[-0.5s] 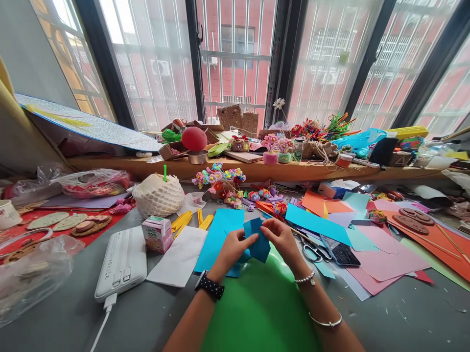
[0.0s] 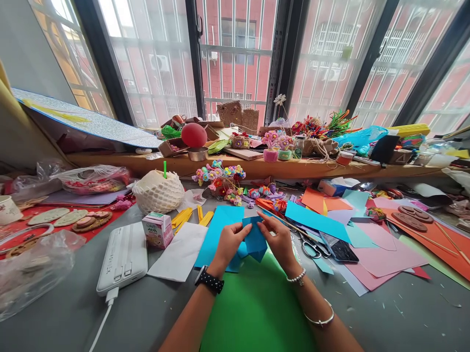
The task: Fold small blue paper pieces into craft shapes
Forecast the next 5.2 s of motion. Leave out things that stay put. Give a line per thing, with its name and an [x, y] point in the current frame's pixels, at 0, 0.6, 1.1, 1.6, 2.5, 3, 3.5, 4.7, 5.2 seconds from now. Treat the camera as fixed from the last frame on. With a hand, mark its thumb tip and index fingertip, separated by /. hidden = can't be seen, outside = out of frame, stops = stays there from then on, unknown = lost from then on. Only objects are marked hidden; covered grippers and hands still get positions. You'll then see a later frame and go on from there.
small folded blue paper: [254, 238] [251, 236] [248, 236] [253, 239] [254, 242] [254, 242] [251, 240] [249, 218] [250, 219]
left hand: [253, 225]/[245, 237] [249, 221]/[237, 233] [249, 223]/[241, 234] [257, 229]/[251, 239] [259, 233]/[254, 241] [258, 232]/[248, 241] [254, 230]/[250, 238] [255, 227]/[250, 233] [251, 224]/[245, 229]
right hand: [260, 224]/[257, 211] [260, 229]/[249, 214] [259, 230]/[248, 218] [260, 224]/[259, 230] [259, 223]/[258, 230] [259, 224]/[261, 234] [258, 228]/[264, 238] [259, 223]/[261, 231] [261, 231]/[256, 222]

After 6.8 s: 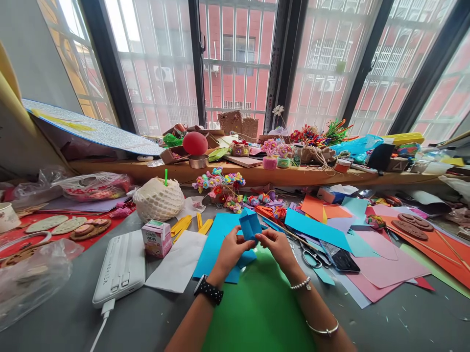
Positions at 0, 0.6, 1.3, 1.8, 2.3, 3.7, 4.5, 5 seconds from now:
small folded blue paper: [250, 228] [249, 230] [245, 229] [247, 231] [248, 232] [246, 240] stops
left hand: [258, 241]/[249, 229] [253, 238]/[241, 226] [251, 235]/[237, 225] [255, 238]/[238, 224] [255, 237]/[238, 224] [242, 234]/[239, 232] [244, 234]/[243, 234] [244, 235]/[243, 234]
right hand: [256, 235]/[258, 243] [255, 235]/[258, 246] [253, 238]/[256, 246] [255, 239]/[257, 241] [259, 231]/[258, 242] [257, 239]/[257, 242] [263, 237]/[256, 232] [262, 238]/[255, 232]

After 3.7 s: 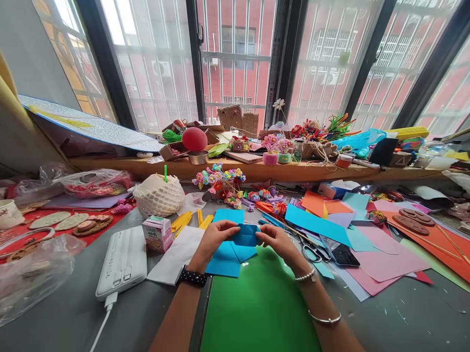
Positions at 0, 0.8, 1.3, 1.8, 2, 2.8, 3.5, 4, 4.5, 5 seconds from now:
left hand: [242, 229]/[239, 227] [244, 229]/[243, 229] [244, 230]/[243, 229] [237, 234]/[245, 229] [241, 234]/[245, 229] [248, 233]/[248, 232] [249, 236]/[248, 235] [251, 236]/[250, 237] [251, 233]/[250, 236] [250, 232]/[249, 237]

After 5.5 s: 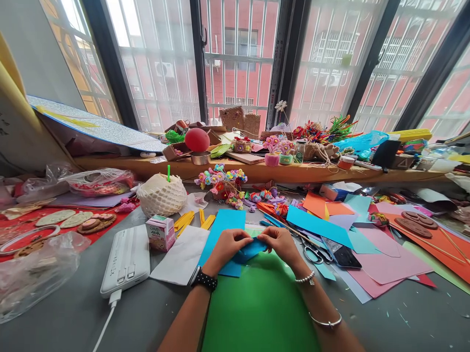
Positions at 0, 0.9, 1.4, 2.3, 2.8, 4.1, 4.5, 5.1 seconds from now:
small folded blue paper: [253, 247] [257, 240] [247, 222] [252, 229] [252, 231] [252, 235] stops
left hand: [253, 240]/[252, 242] [252, 237]/[251, 241] [253, 229]/[246, 233] [250, 228]/[248, 227] [247, 230]/[248, 225] [251, 233]/[249, 231] [251, 234]/[252, 233] [248, 230]/[247, 233]
right hand: [258, 235]/[261, 241] [261, 228]/[268, 235] [254, 234]/[256, 241] [262, 228]/[260, 227] [263, 230]/[258, 225] [257, 232]/[255, 236] stops

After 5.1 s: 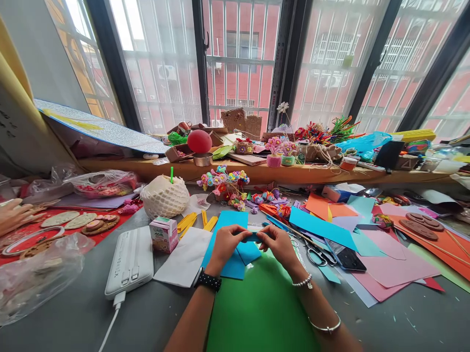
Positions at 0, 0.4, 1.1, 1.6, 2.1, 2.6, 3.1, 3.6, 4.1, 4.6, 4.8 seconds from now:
left hand: [251, 232]/[250, 234] [249, 227]/[245, 222] [260, 237]/[249, 222] [253, 230]/[243, 221] [254, 237]/[248, 226] [253, 239]/[251, 234] [252, 240]/[251, 235] [253, 238]/[252, 236] [255, 240]/[252, 237] [260, 242]/[257, 246] [262, 244]/[257, 249]
right hand: [258, 233]/[260, 237] [259, 236]/[263, 242] [260, 232]/[262, 238] [266, 228]/[269, 237] [262, 235]/[262, 234] [261, 239]/[257, 235] [264, 241]/[257, 235] [261, 241]/[256, 235] [258, 238]/[257, 235] [259, 235]/[263, 240] [262, 231]/[265, 240]

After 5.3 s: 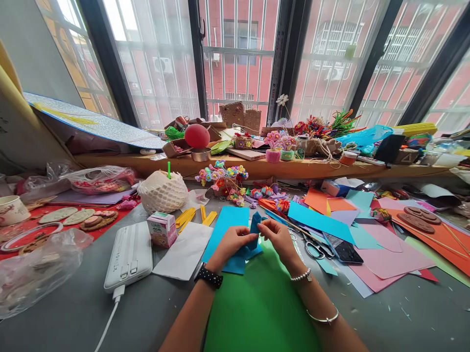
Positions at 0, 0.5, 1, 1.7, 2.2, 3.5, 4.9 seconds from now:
left hand: [260, 235]/[254, 241] [259, 234]/[254, 239] [258, 234]/[253, 240] [254, 225]/[250, 229] [253, 225]/[250, 228] [250, 229]/[250, 226] [255, 232]/[255, 225]
right hand: [259, 225]/[260, 230] [256, 228]/[260, 236] [256, 228]/[260, 236] [252, 233]/[257, 240] [258, 226]/[258, 233] [265, 233]/[257, 227] [265, 227]/[268, 224]

